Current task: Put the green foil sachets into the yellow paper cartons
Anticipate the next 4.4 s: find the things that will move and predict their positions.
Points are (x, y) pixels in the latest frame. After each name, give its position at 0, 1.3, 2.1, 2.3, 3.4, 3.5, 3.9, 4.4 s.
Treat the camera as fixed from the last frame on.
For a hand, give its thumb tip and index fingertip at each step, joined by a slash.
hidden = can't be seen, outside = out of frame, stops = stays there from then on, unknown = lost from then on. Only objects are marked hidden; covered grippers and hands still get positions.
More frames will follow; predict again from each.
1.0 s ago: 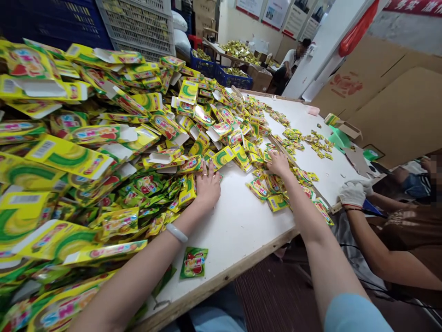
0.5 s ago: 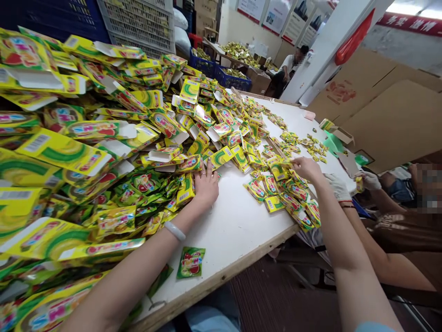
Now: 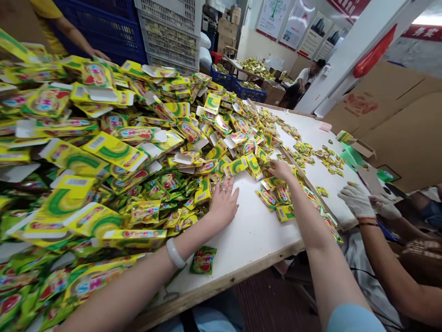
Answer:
yellow paper carton: hidden hidden (242, 222) (234, 225) (241, 228) (241, 228) (241, 228) (250, 227)
green foil sachet: (203, 261) (203, 261) (203, 261) (203, 261) (210, 266) (209, 260) (209, 263) (260, 250)
yellow foil sachet: hidden hidden hidden hidden (231, 247) (233, 251) (214, 273) hidden
left hand: (234, 202)/(237, 188) (231, 237)/(238, 220) (232, 309)/(239, 306) (197, 301)/(206, 294) (212, 268)/(208, 258) (213, 263)/(211, 255) (216, 260)/(223, 250) (249, 239)/(250, 219)
right hand: (266, 170)/(265, 163) (254, 163)/(255, 158) (250, 219)/(244, 213) (228, 228)/(223, 216) (243, 240)/(239, 235) (241, 244)/(237, 240) (223, 261)/(220, 244) (257, 256)/(250, 250)

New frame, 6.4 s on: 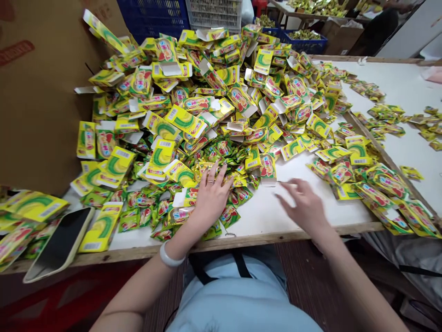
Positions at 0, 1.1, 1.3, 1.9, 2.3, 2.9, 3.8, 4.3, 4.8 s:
yellow-green foil sachets: hidden (271, 201) (261, 194) (285, 206) (312, 211) (293, 208) (282, 228) hidden hidden
yellow paper carton: (268, 168) (268, 168) (268, 168) (268, 168) (272, 171) (274, 213) (271, 241) (276, 232) (356, 192)
left hand: (230, 190)/(236, 180) (245, 197)/(248, 191) (250, 190)/(251, 186) (275, 192)/(285, 185) (273, 170)/(279, 172) (292, 232)/(283, 224) (287, 264)/(279, 252) (289, 258)/(287, 225) (238, 174)/(239, 173)
right hand: (287, 198)/(284, 187) (282, 205)/(279, 208) (275, 205)/(269, 205) (285, 208)/(278, 205) (311, 212)/(307, 209) (298, 213)/(285, 208) (291, 237)/(284, 233) (294, 241)/(286, 242) (253, 184)/(254, 181)

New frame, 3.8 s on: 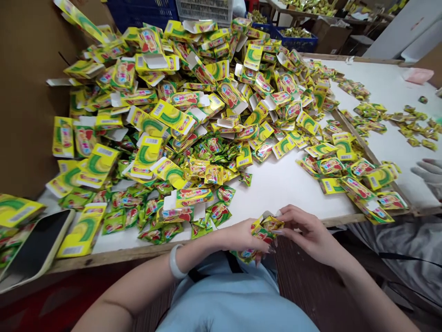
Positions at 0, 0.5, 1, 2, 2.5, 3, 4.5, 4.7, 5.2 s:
yellow paper carton: (260, 237) (265, 228) (337, 188) stops
green foil sachet: (245, 179) (245, 179) (243, 175) (256, 203) (284, 204) (297, 181) hidden hidden hidden
yellow paper carton: hidden hidden hidden hidden (246, 134) hidden hidden (315, 187) (315, 187)
yellow-green foil sachets: hidden hidden hidden hidden hidden hidden (253, 176) (249, 176) (246, 190)
left hand: (276, 259)/(268, 248) (277, 253)/(277, 222) (229, 172)/(231, 171) (256, 212)/(255, 179) (257, 161)/(248, 138) unknown
right hand: (280, 233)/(273, 229) (282, 236)/(275, 238) (244, 182)/(245, 179) (253, 208)/(250, 196) (280, 208)/(279, 207) (288, 188)/(289, 184) (280, 176)/(286, 178) (253, 175)/(259, 180) (256, 193)/(252, 196)

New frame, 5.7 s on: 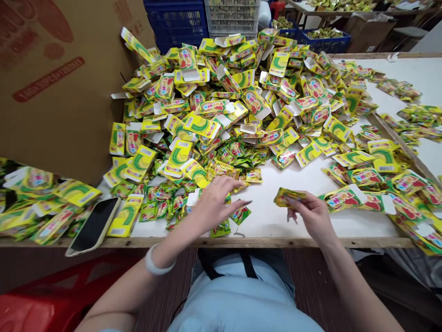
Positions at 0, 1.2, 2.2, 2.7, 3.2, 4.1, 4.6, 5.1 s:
yellow paper carton: (200, 196) (264, 195) (306, 234) (316, 213) hidden hidden hidden hidden
yellow-green foil sachets: hidden hidden hidden hidden (256, 192) (287, 202) (283, 199) (271, 215)
yellow paper carton: hidden hidden (243, 200) (243, 204) (243, 204) (253, 208) (262, 208) (259, 219)
left hand: (244, 203)/(245, 190) (284, 216)/(272, 210) (261, 239)/(266, 212) (216, 219)/(217, 214) (228, 198)/(232, 194) (251, 214)/(254, 199) (277, 229)/(272, 204) (270, 236)/(272, 199)
right hand: (285, 199)/(281, 198) (296, 200)/(295, 191) (316, 217)/(309, 222) (259, 217)/(256, 211) (272, 190)/(267, 196) (290, 200)/(286, 197) (290, 204)/(292, 197) (279, 222)/(271, 219)

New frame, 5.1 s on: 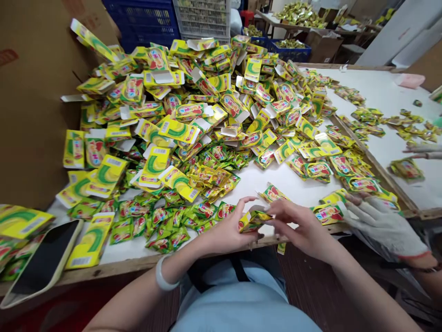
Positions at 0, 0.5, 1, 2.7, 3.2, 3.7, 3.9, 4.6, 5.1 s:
yellow paper carton: (247, 222) (289, 183) hidden hidden hidden hidden hidden hidden hidden
green foil sachet: hidden hidden (240, 184) (268, 201) (267, 207) (271, 199) (237, 220) hidden hidden
yellow paper carton: hidden hidden hidden hidden hidden hidden (226, 245) (231, 226) (248, 209)
left hand: (260, 238)/(258, 200) (245, 202)/(246, 183) (229, 186)/(235, 186) unknown
right hand: (267, 223)/(260, 220) (290, 186)/(290, 189) (248, 194)/(249, 173) (268, 200)/(272, 203) (264, 208)/(264, 209) (271, 209)/(267, 196) (238, 228)/(232, 224) (241, 217)/(245, 227) (260, 209)/(256, 218)

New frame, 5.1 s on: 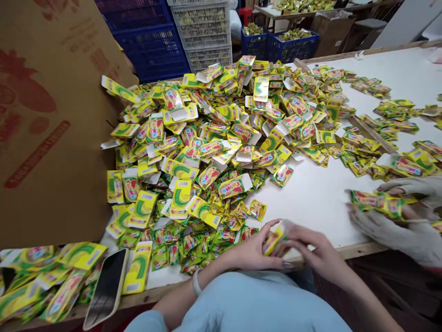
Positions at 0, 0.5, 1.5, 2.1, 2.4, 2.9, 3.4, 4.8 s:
yellow paper carton: (275, 240) (367, 178) (367, 178) (367, 178) hidden hidden hidden hidden
yellow-green foil sachets: (258, 210) (263, 212) (276, 214) (269, 204) (282, 208) (263, 224) hidden hidden
yellow paper carton: (233, 186) (233, 186) (240, 185) (264, 229) (259, 225) (260, 233) (281, 242) (363, 204)
green foil sachet: (249, 234) (249, 234) (249, 234) (249, 234) (249, 234) hidden hidden (267, 217)
left hand: (282, 266)/(281, 227) (245, 189)/(246, 189) (242, 195)/(239, 181) (277, 240)/(263, 229) (274, 238)/(260, 229) (274, 243)/(268, 230) (278, 256)/(273, 222) (255, 207)/(249, 209)

